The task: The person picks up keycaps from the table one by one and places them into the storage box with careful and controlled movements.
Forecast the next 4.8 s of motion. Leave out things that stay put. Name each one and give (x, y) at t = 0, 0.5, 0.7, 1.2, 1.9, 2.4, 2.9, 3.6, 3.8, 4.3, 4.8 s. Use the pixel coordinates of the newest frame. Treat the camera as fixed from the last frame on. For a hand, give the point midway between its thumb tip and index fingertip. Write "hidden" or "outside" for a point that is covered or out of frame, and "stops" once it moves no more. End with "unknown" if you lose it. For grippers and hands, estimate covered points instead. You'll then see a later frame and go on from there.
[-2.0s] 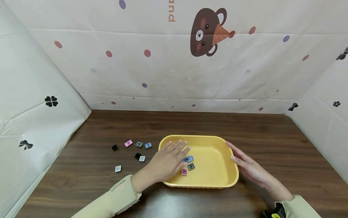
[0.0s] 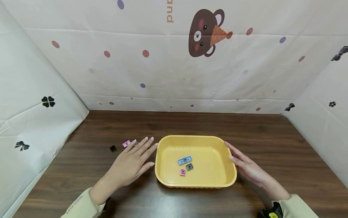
black keycap: hidden hidden hidden hidden hidden hidden (137, 155) (138, 157) (138, 156) (142, 155) (150, 154)
left hand: (156, 155) (148, 152) (144, 151) (140, 148) (139, 151) (140, 156) (140, 158) (138, 159) (138, 158) (145, 157) (152, 156)

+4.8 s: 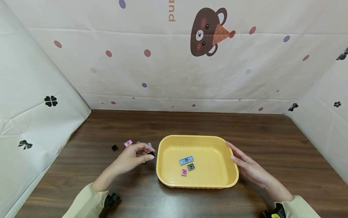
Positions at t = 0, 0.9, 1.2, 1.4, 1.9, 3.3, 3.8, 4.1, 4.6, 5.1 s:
black keycap: (152, 154) (166, 152) (171, 151) (174, 152) (181, 157) (182, 168) stops
left hand: (154, 156) (168, 154) (173, 153) (177, 154) (185, 161) (190, 160) (188, 160) (186, 158) (180, 157) (168, 157)

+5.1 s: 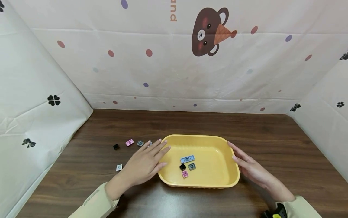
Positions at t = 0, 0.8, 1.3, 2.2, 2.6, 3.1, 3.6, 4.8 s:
white keycap: (119, 168) (119, 168) (119, 168) (119, 168) (119, 168) (119, 168) (119, 170) (130, 161)
left hand: (169, 157) (151, 153) (139, 152) (123, 155) (123, 161) (124, 167) (122, 172) (132, 162)

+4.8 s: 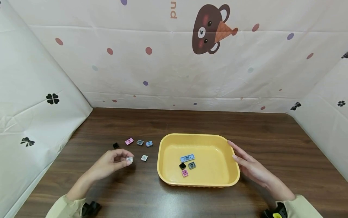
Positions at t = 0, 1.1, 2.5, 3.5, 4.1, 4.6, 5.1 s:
white keycap: (129, 160) (149, 157) (178, 156) (196, 164) (190, 180) stops
left hand: (131, 161) (151, 158) (181, 157) (200, 167) (200, 169) (201, 165) (199, 164)

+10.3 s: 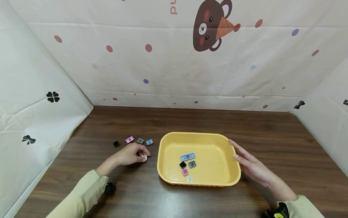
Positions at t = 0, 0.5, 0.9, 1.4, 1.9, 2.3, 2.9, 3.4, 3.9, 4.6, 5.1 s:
white keycap: (145, 157) (145, 158) (146, 157) (150, 155) (155, 153) (161, 151) (174, 151) (183, 155) (192, 162) (196, 167) hidden
left hand: (148, 159) (148, 160) (150, 158) (154, 157) (158, 154) (165, 152) (179, 152) (187, 157) (196, 164) (201, 170) (200, 172)

